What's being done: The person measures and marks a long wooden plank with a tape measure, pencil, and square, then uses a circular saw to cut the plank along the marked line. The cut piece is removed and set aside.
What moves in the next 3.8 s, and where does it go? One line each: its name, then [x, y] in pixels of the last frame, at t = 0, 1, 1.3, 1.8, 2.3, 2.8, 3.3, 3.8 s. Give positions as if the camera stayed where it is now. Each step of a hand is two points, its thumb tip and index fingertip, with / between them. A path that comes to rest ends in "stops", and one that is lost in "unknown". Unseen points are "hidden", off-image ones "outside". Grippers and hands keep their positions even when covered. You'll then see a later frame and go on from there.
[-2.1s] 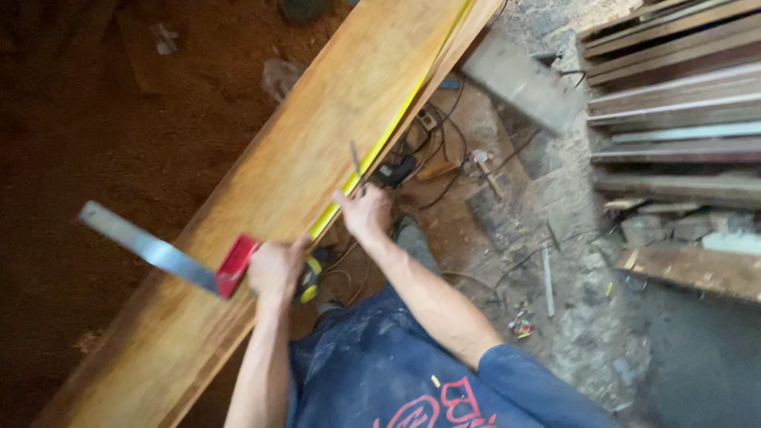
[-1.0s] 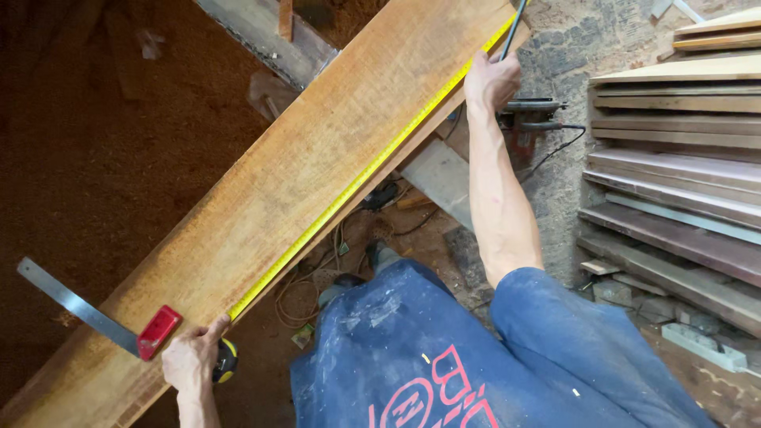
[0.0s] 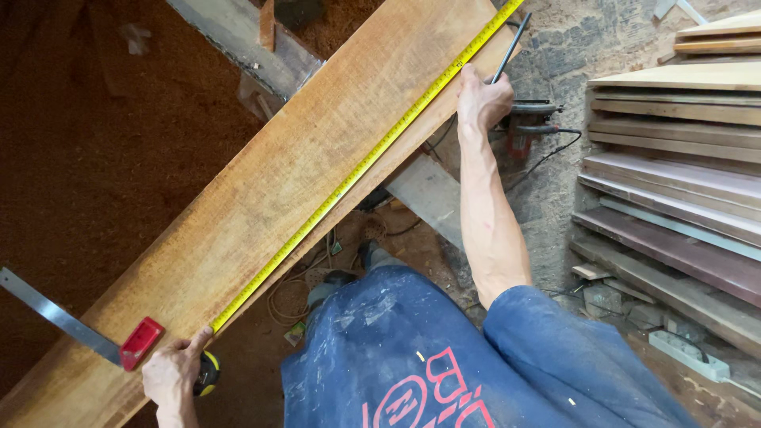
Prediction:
yellow and black tape measure: [206, 372] [210, 366] [219, 374] [237, 359] [234, 282] [226, 269] stops
dark pencil: [511, 48] [401, 106] [398, 146] [317, 222] [332, 146] [316, 139] [272, 146] [273, 146]
left hand: [210, 331]/[188, 344] [216, 324]/[204, 339] [226, 344]/[226, 341] [245, 321]/[248, 328] [245, 246]/[242, 255] [212, 231]/[207, 243] [212, 230]/[204, 247] [211, 231]/[208, 252]
right hand: [468, 65]/[477, 80] [380, 141]/[393, 150] [371, 172]/[377, 169] [298, 241]/[308, 251] [306, 173]/[321, 182] [309, 154]/[306, 168] [259, 173]/[260, 167] [259, 173]/[262, 169]

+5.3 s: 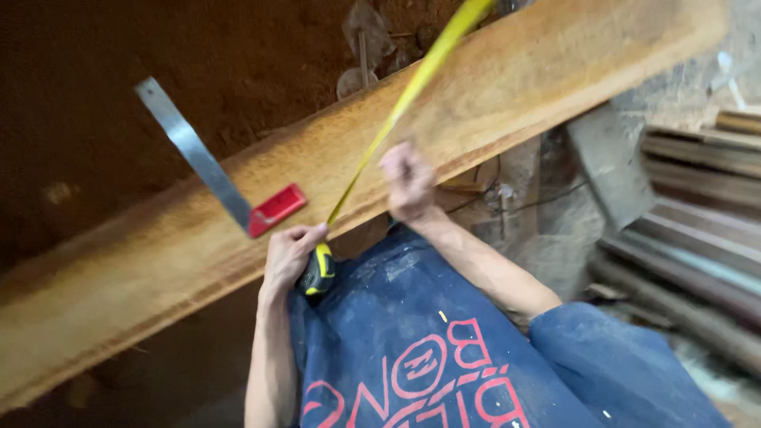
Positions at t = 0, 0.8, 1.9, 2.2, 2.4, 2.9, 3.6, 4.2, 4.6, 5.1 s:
yellow and black tape measure: [317, 270] [224, 287] [269, 197] [272, 195] [273, 196] [235, 232] [88, 320] [71, 326] [78, 324] [69, 322]
dark pencil: [407, 170] hidden [343, 124] [342, 119] [343, 119] [357, 119] [388, 103] [229, 180] [229, 171] [228, 165]
steel try square with red handle: [216, 181] [402, 117] [511, 108] stops
left hand: [322, 226]/[322, 239] [233, 248]/[235, 262] [293, 160]/[276, 166] [295, 160]/[277, 166] [296, 159]/[280, 166] [239, 193]/[229, 197] [60, 288]/[48, 301] [63, 286]/[44, 298] [67, 284]/[49, 299] [62, 284]/[42, 297]
right hand: [393, 159]/[387, 168] [390, 157]/[394, 183] [315, 144]/[327, 156] [316, 141]/[328, 152] [317, 141]/[330, 152] [324, 144]/[342, 152] [367, 115]/[380, 124] [207, 199]/[209, 191] stops

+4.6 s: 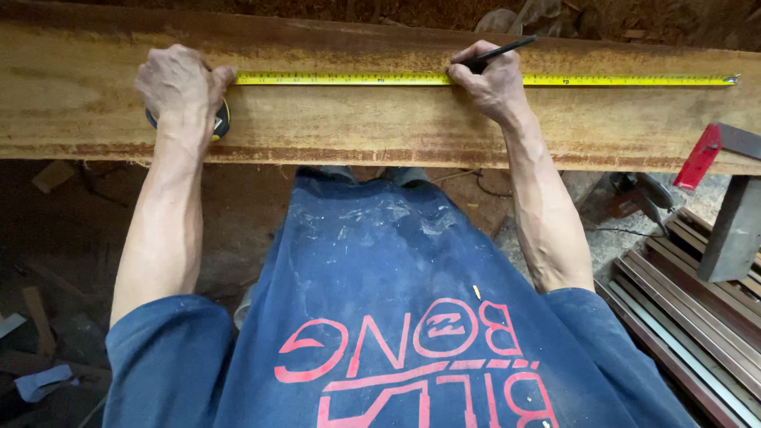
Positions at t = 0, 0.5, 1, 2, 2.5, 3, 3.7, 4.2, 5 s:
yellow and black tape measure: [220, 119] [218, 112] [258, 187] [259, 182] [194, 197] [37, 91] [58, 80] [61, 80] [88, 91]
dark pencil: [497, 52] [500, 46] [498, 53] [341, 139] [309, 170] [361, 63] [373, 48] [363, 44] [201, 14]
left hand: [232, 71]/[204, 75] [233, 68]/[203, 69] [296, 158]/[279, 160] [295, 149]/[286, 167] [227, 176]/[213, 181] [62, 56]/[53, 47] [94, 34]/[70, 22] [97, 41]/[55, 31] [49, 28]/[57, 40]
right hand: [453, 68]/[455, 64] [454, 65]/[455, 62] [454, 69]/[454, 66] [297, 155]/[311, 165] [270, 169]/[277, 182] [321, 58]/[321, 75] [332, 48]/[336, 64] [323, 48]/[328, 67] [179, 45]/[200, 60]

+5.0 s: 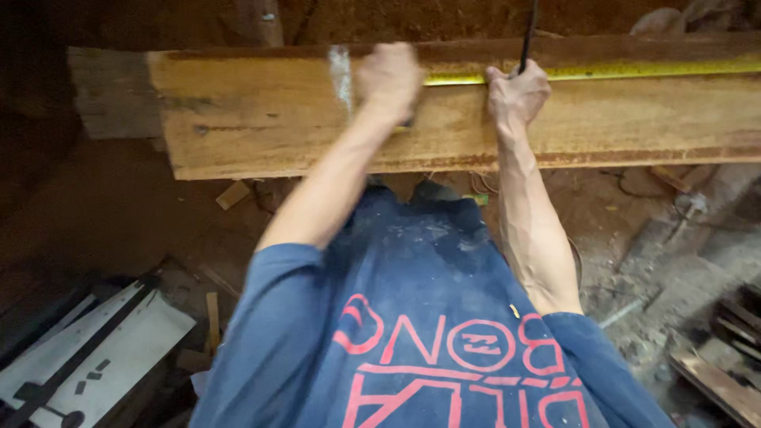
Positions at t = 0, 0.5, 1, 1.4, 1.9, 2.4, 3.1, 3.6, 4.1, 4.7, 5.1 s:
yellow and black tape measure: [407, 113] [371, 114] [369, 115] [368, 147] [379, 200] [410, 200] [488, 126] [491, 111] [507, 70] stops
dark pencil: [528, 38] [542, 32] [514, 46] [515, 42] [508, 55] [576, 25] [490, 136] [495, 120] [516, 80] [516, 80] [516, 88]
left hand: [404, 63]/[401, 72] [382, 67]/[364, 64] [381, 69]/[355, 65] [389, 110]/[361, 117] [413, 170]/[393, 175] [425, 157]/[418, 173] [348, 88]/[359, 85] [351, 98]/[356, 97] [344, 81]/[340, 85] [316, 79]/[273, 63] [321, 82]/[279, 63]
right hand: [492, 67]/[510, 78] [521, 45]/[507, 61] [473, 62]/[471, 58] [474, 60]/[474, 56] [471, 66]/[471, 63] [536, 14]/[523, 19] [479, 129]/[485, 115] [488, 106]/[496, 101] [511, 64]/[517, 64] stops

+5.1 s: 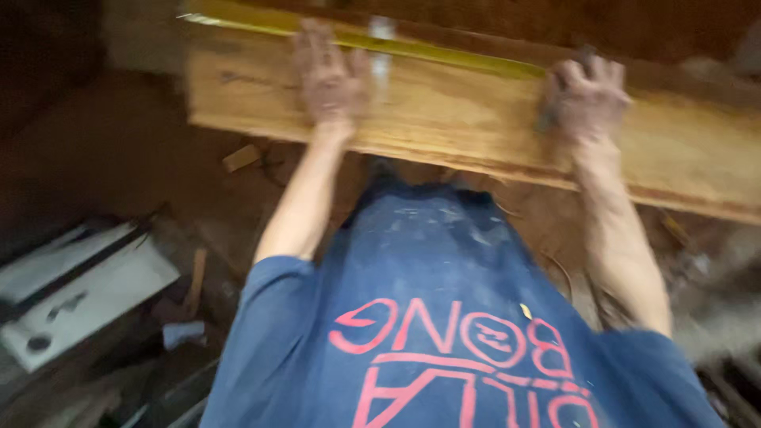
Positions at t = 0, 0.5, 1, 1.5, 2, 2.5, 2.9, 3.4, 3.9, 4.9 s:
yellow and black tape measure: [552, 78] [555, 80] [548, 80] [549, 79] [551, 83] [518, 135] [503, 199] [629, 285] [716, 310] outside
dark pencil: [554, 101] [564, 98] [552, 91] [555, 91] [553, 94] [520, 143] [533, 200] [659, 302] [760, 328] outside
left hand: [360, 53]/[321, 24] [397, 64]/[371, 29] [441, 86]/[428, 47] [442, 86]/[428, 47] [445, 91]/[430, 52] [439, 90]/[427, 56] [520, 172]/[524, 139] [667, 284]/[655, 275] [749, 298]/[723, 304] outside
right hand: [555, 81]/[560, 79] [566, 88]/[569, 82] [553, 76]/[558, 75] [555, 74]/[561, 73] [551, 79]/[559, 78] [515, 127]/[521, 125] [528, 175]/[516, 176] [674, 286]/[666, 279] outside outside

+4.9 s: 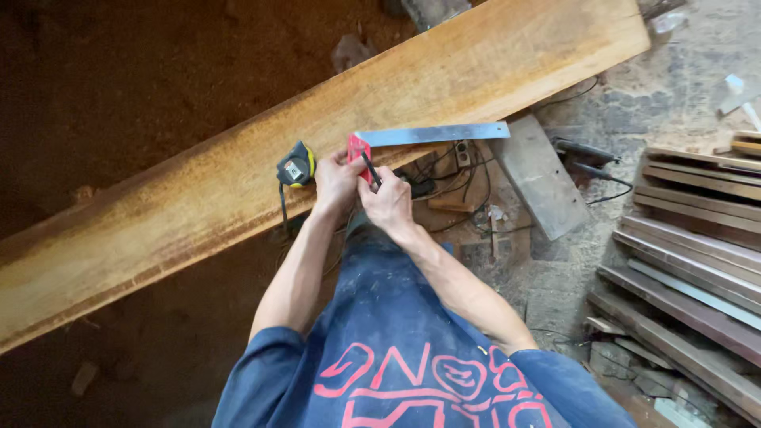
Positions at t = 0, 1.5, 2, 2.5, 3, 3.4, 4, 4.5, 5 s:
dark pencil: [371, 170] [409, 111] [399, 91] [400, 118] [380, 61] [438, 188] [428, 207] [419, 247] [370, 197]
steel try square with red handle: [407, 136] [367, 96] [365, 94] [365, 97] [361, 89] [367, 99] [243, 126] [312, 236] [226, 216]
left hand: [363, 159]/[360, 151] [337, 78]/[330, 70] [336, 78]/[330, 70] [337, 81]/[329, 69] [335, 77]/[327, 65] [336, 78]/[327, 65] [208, 167]/[207, 165] [277, 261]/[276, 259] [202, 248]/[206, 247]
right hand: [358, 182]/[370, 183] [393, 101]/[394, 99] [383, 82]/[385, 79] [386, 109]/[386, 112] [371, 65]/[370, 71] [424, 176]/[422, 179] [420, 201]/[410, 213] [399, 261]/[405, 254] [348, 210]/[365, 212]

